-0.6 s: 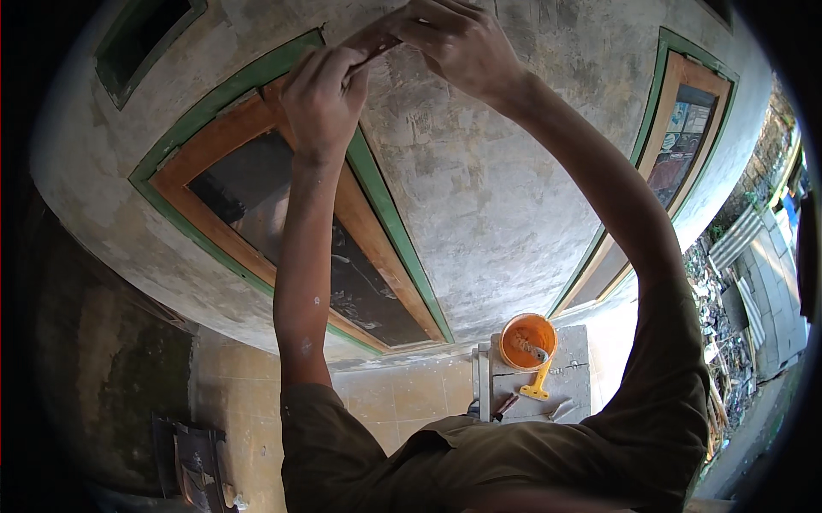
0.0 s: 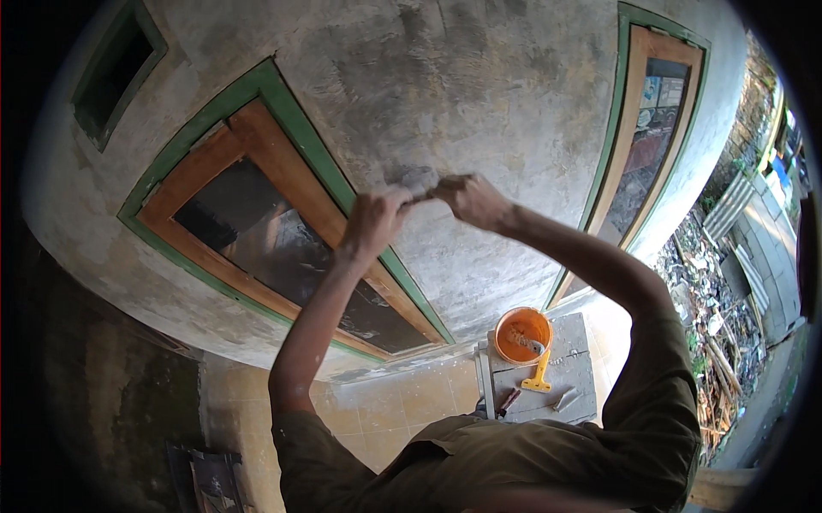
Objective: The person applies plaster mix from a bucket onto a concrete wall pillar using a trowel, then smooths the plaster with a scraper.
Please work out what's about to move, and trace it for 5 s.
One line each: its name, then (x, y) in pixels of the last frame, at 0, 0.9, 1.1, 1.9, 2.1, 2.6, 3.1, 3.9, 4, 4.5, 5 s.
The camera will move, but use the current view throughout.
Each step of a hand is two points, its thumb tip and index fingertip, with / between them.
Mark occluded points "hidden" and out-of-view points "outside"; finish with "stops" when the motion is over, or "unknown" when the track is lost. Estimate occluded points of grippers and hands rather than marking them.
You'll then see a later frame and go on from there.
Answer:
reddish-brown sandpaper sheet: (419, 187) (439, 112) (452, 190) outside outside (446, 218) (312, 62) (371, 159) (353, 98) (421, 184) (460, 215)
left hand: (413, 205)/(404, 203) (434, 142)/(435, 137) (443, 215)/(446, 213) outside outside (442, 230)/(440, 228) (299, 82)/(294, 83) (362, 168)/(355, 176) (338, 109)/(332, 114) (414, 211)/(415, 210) (452, 220)/(451, 212)
right hand: (445, 192)/(429, 193) (462, 127)/(445, 116) (477, 205)/(462, 188) outside outside (454, 223)/(445, 211) (312, 73)/(310, 56) (365, 178)/(368, 152) (358, 104)/(365, 84) (430, 203)/(427, 182) (473, 222)/(472, 218)

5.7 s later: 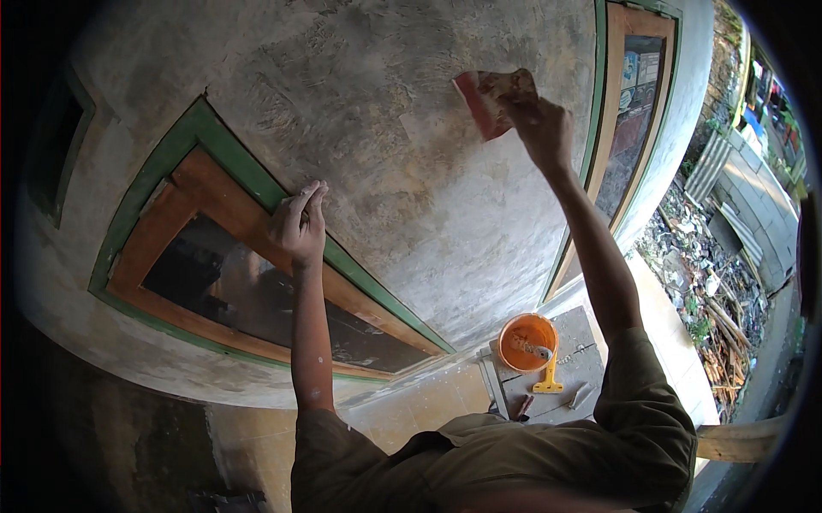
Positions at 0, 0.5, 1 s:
reddish-brown sandpaper sheet: (495, 100) (466, 117) outside
right hand: (506, 103)/(510, 96) (487, 138)/(471, 114) outside

